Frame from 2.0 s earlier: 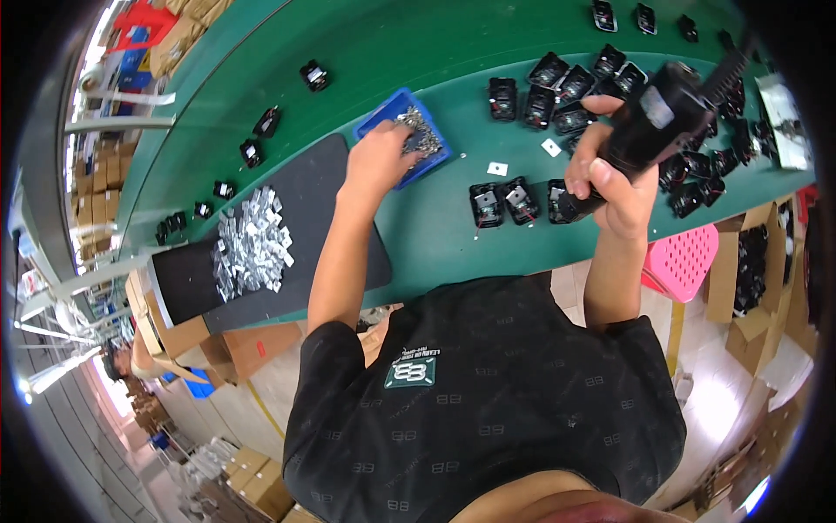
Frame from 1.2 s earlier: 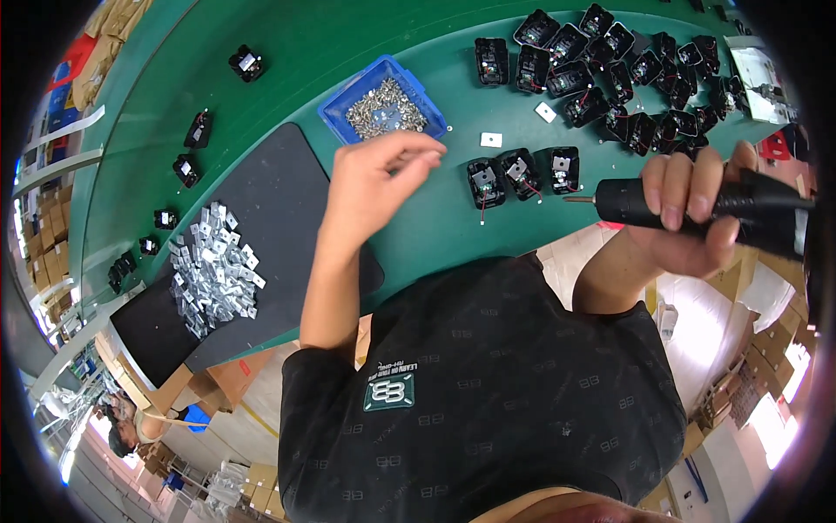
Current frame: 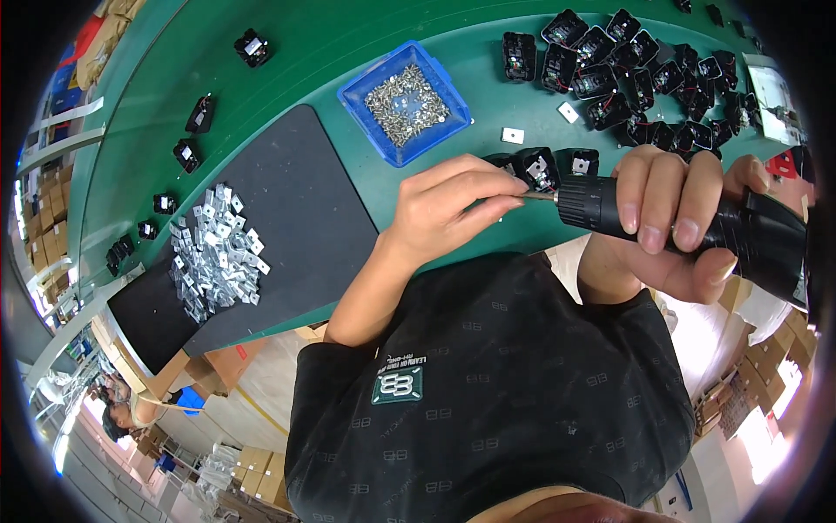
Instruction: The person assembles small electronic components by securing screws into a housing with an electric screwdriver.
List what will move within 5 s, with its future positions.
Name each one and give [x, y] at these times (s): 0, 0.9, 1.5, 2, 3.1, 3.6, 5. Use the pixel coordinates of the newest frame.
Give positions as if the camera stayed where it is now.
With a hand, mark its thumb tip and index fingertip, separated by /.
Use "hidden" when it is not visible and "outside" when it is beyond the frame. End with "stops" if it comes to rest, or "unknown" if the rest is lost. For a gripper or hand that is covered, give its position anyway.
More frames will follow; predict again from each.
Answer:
black electric screwdriver: [692, 225] [692, 211] [679, 211] [679, 225] [670, 241] [712, 301] [726, 256]
black plastic housing with metal plate: [500, 165] [500, 165] [514, 202] [516, 205] [515, 217] [505, 226] [299, 78]
left hand: [516, 201]/[518, 185] [483, 228]/[486, 158] [520, 232]/[510, 163] [523, 233]/[520, 159] [525, 241]/[530, 167] [495, 241]/[520, 179] [423, 111]/[414, 109]
right hand: [722, 294]/[761, 176] [698, 253]/[726, 130] [657, 237]/[681, 130] [656, 251]/[687, 151] [635, 270]/[686, 179] [701, 361]/[770, 298] [722, 281]/[759, 189]

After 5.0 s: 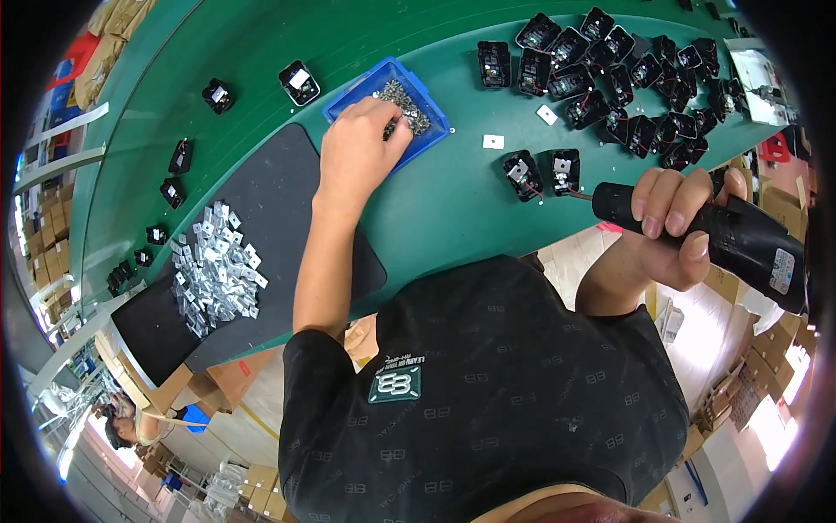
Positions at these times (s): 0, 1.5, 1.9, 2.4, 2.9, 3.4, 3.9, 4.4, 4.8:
black electric screwdriver: [705, 233] [684, 249] [691, 245] [694, 232] [679, 209] [666, 197] [665, 207] [664, 222] [664, 205]
black plastic housing with metal plate: [521, 175] [521, 175] [521, 175] [521, 175] [522, 185] [524, 193] [520, 188] [523, 195] [525, 213]
small silver screw: hidden [508, 210] [518, 213] [549, 196] hidden hidden hidden hidden hidden
left hand: [402, 125]/[394, 124] [500, 211]/[506, 203] [513, 217]/[523, 203] [506, 210]/[523, 147] [517, 208]/[519, 164] [522, 218]/[519, 168] [521, 214]/[519, 163] [522, 218]/[524, 166] [524, 243]/[530, 188]
right hand: [704, 259]/[734, 160] [693, 320]/[751, 205] [686, 311]/[746, 206] [670, 274]/[716, 163] [646, 222]/[680, 123] [628, 210]/[657, 111] [637, 220]/[666, 127] [614, 234]/[652, 170] [634, 256]/[652, 146]

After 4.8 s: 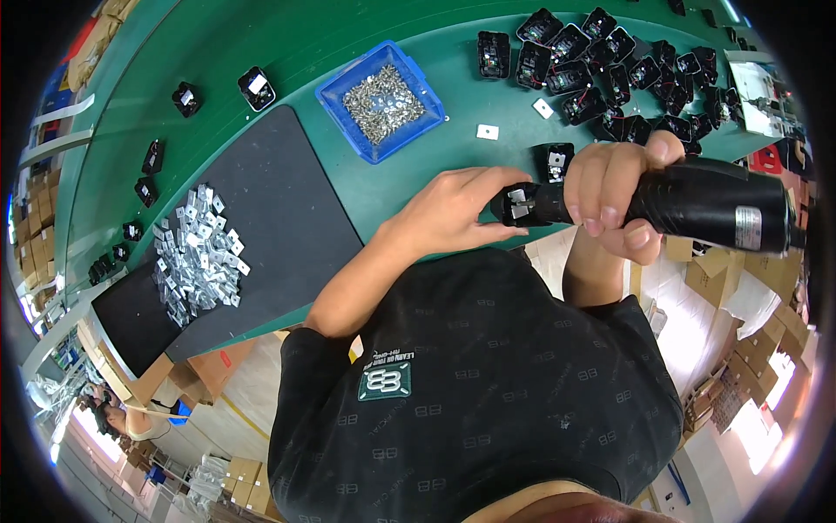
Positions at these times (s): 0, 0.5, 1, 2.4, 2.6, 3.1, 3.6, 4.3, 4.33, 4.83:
black electric screwdriver: [666, 201] [716, 235] [711, 217] [715, 217] [696, 205] [689, 202] [691, 229] [698, 246] [703, 249] [730, 248]
black plastic housing with metal plate: [520, 204] [417, 112] [250, 49] stops
small silver screw: hidden hidden hidden hidden [502, 208] [503, 206] [511, 201] [526, 215] [531, 215] [608, 195]
left hand: [515, 236]/[524, 180] [416, 142]/[405, 98] [389, 101]/[379, 90] [493, 206]/[486, 196] [505, 218]/[496, 204] [509, 219]/[495, 203] [508, 210]/[504, 197] [518, 224]/[525, 208] [522, 227]/[532, 207] [548, 196]/[565, 139]
right hand: [633, 250]/[657, 142] [718, 294]/[768, 197] [677, 245]/[692, 140] [711, 276]/[748, 145] [696, 271]/[728, 125] [684, 270]/[714, 121] [684, 294]/[739, 185] [669, 312]/[712, 234] [669, 312]/[715, 234] [695, 258]/[742, 180]

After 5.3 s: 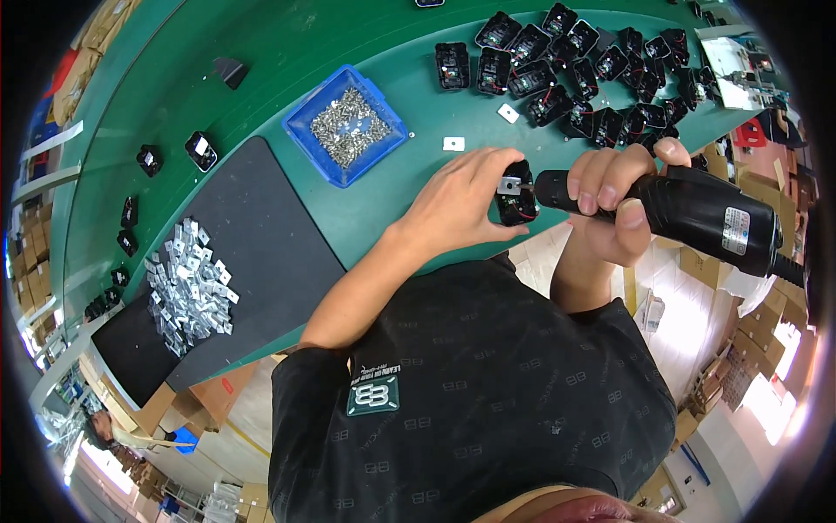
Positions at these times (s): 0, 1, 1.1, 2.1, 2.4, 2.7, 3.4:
black electric screwdriver: [666, 205] [651, 221] [652, 221] [309, 78] [262, 101] stops
black plastic housing with metal plate: [515, 192] [511, 213] [512, 212] [477, 209] [460, 188] [476, 181] [555, 147]
left hand: [519, 228]/[522, 150] [515, 237]/[532, 159] [517, 237]/[533, 159] [481, 220]/[485, 175] [468, 204]/[454, 141] [475, 209]/[461, 142] [467, 200]/[472, 167]
right hand: [635, 218]/[665, 129] [585, 239]/[629, 185] [589, 242]/[632, 185] [313, 121]/[314, 56] [414, 126]/[430, 75] [477, 179]/[490, 157] [527, 160]/[572, 140]

